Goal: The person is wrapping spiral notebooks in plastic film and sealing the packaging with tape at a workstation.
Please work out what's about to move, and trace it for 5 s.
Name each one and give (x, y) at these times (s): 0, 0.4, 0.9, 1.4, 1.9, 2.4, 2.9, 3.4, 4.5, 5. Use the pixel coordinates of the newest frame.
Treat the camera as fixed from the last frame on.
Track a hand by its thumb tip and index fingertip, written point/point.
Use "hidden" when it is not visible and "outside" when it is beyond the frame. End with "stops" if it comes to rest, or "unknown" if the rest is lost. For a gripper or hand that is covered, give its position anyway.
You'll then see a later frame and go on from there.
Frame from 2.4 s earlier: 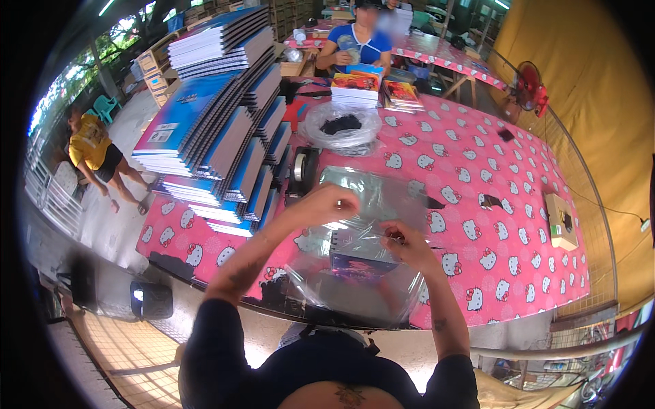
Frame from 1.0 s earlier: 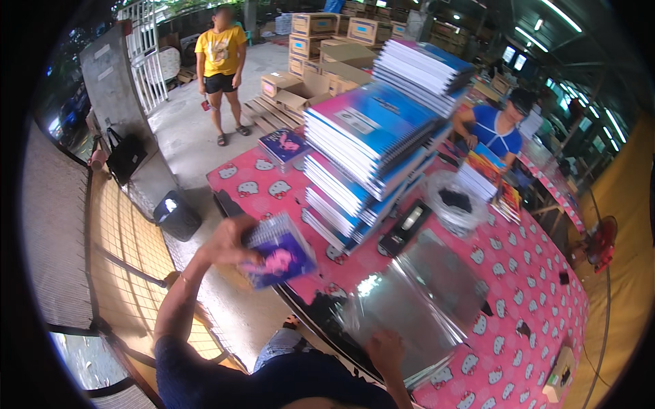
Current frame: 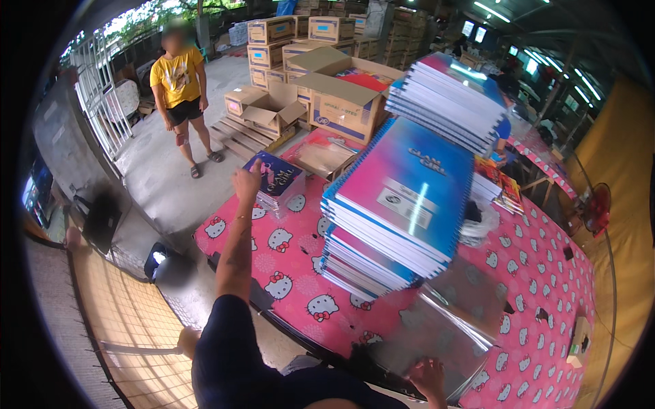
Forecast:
blue and purple spiral notebook bundle: (407, 189) (407, 189) (413, 183) (371, 331) (354, 319) (372, 326) (457, 343) (461, 328) stops
left hand: (265, 161)/(249, 168) (355, 118)/(351, 137) (357, 180)/(341, 152) (333, 341)/(338, 308) (332, 332)/(332, 305) (354, 335)/(354, 301) (436, 333)/(425, 320) (449, 316)/(427, 309) (411, 341)/(408, 337) (435, 301)/(433, 298)
right hand: (410, 376)/(419, 367) (464, 285)/(458, 270) (456, 154)/(471, 153) (410, 349)/(450, 295) (359, 334)/(380, 302) (358, 337)/(378, 304) (465, 352)/(459, 339) (474, 332)/(466, 334) (443, 374)/(447, 369) (485, 356)/(483, 357)

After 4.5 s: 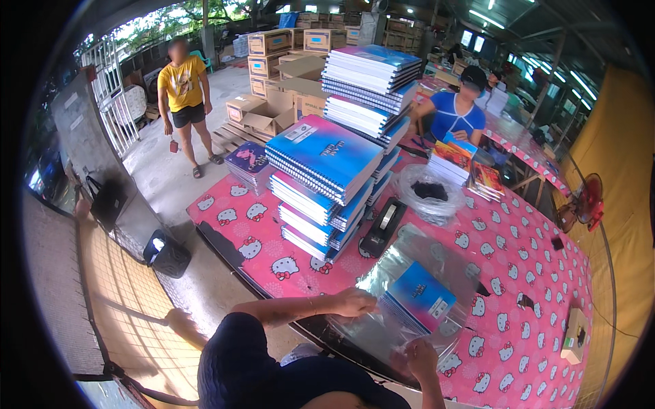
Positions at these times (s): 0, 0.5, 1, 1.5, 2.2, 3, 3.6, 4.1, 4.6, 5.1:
clear plastic wrapping sheet: (407, 302) (411, 301) (411, 298) (408, 301) (406, 303) (412, 299) (416, 301) stops
left hand: (371, 312)/(368, 307) (392, 269)/(392, 268) (400, 275)/(397, 279) (398, 275)/(395, 279) (394, 270)/(390, 273) (440, 269)/(441, 268) (438, 264)/(441, 260) (436, 262)/(442, 257) (441, 266)/(448, 265) (416, 292)/(423, 289)
right hand: (407, 350)/(411, 346) (456, 336)/(454, 337) (453, 323)/(446, 323) (439, 333)/(442, 323) (455, 327)/(463, 324) (391, 322)/(404, 305) (392, 322)/(403, 304) (387, 320)/(400, 303) (389, 318)/(402, 302) (384, 313)/(401, 299)

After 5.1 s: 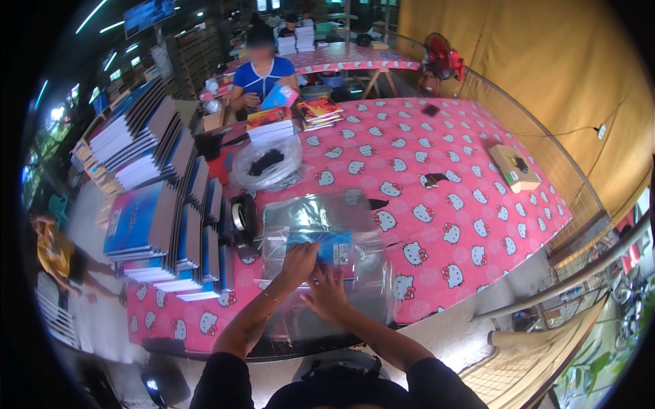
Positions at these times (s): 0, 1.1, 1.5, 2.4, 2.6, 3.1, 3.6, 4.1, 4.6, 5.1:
left hand: (315, 256)/(317, 249) (326, 270)/(327, 254) (324, 270)/(324, 256) (328, 270)/(331, 256) (329, 273)/(331, 261) (330, 273)/(330, 265) (304, 280)/(298, 265) (248, 236)/(243, 235) (250, 251)/(250, 251) (307, 232)/(306, 232)
right hand: (304, 295)/(306, 272) (337, 249)/(336, 241) (317, 229)/(315, 220) (325, 298)/(327, 268) (324, 299)/(327, 268) (322, 289)/(330, 261) (335, 289)/(333, 266) (335, 285)/(332, 269) stops

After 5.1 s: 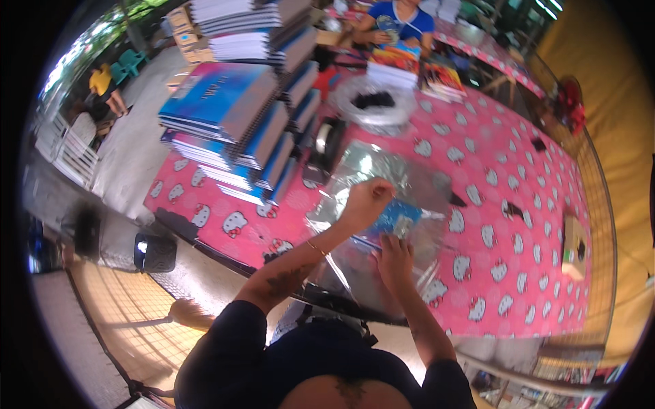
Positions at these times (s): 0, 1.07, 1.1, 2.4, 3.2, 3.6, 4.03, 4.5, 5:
clear plastic wrapping sheet: (379, 230) (377, 229) (377, 228) (380, 239) (366, 235) (372, 240) (380, 237) stops
left hand: (390, 192)/(388, 190) (382, 260)/(384, 245) (382, 259)/(384, 242) (350, 210)/(349, 180) (328, 181)/(327, 178) (363, 187)/(370, 181) (400, 205)/(403, 203) (398, 187)/(394, 172) (380, 200)/(394, 181)
right hand: (375, 252)/(382, 236) (387, 260)/(385, 227) (387, 254)/(386, 221) (412, 238)/(435, 209) (359, 210)/(372, 185) (382, 232)/(390, 208) (394, 253)/(398, 225) (420, 209)/(426, 186) (409, 195)/(410, 165)

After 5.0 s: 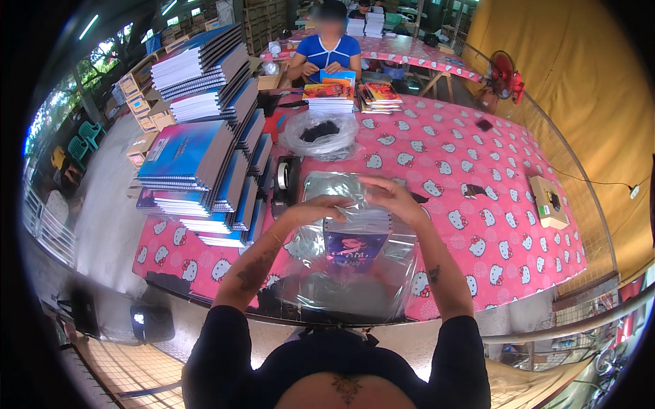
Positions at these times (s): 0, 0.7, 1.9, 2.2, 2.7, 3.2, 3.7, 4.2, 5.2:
left hand: (343, 215)/(351, 197) (349, 218)/(357, 204) (347, 194)/(346, 197) (285, 198)/(277, 196) (278, 213)/(278, 213) (295, 217)/(294, 216) (358, 214)/(353, 221) (373, 241)/(372, 207) (287, 197)/(280, 195)
right hand: (365, 203)/(360, 178) (379, 211)/(377, 173) (371, 218)/(369, 210) (369, 217)/(368, 210) (372, 216)/(370, 209) (370, 217)/(369, 208) (368, 217)/(368, 204) (328, 263)/(311, 258) (355, 231)/(359, 209)

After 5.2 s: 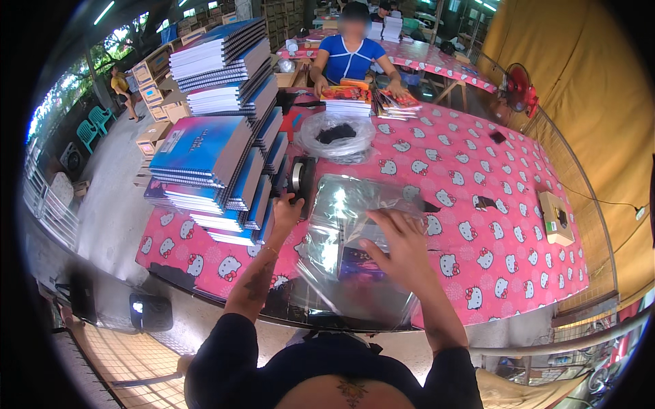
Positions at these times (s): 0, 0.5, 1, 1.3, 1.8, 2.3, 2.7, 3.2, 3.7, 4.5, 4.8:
left hand: (301, 196)/(294, 194) (296, 208)/(296, 206) (290, 212)/(293, 213) (290, 211)/(287, 208) (288, 219)/(286, 217) (345, 214)/(350, 204) (372, 220)/(375, 215) (384, 245)/(392, 210) (366, 226)/(374, 213) (368, 236)/(368, 217) (366, 209)/(365, 211)
right hand: (374, 238)/(379, 216) (356, 233)/(363, 225) (349, 237)/(356, 217) (349, 235)/(358, 214) (345, 236)/(353, 211) (354, 245)/(356, 219) (400, 266)/(407, 241) (391, 246)/(391, 226) (392, 214)/(392, 197) (386, 242)/(389, 227) (387, 235)/(388, 223)

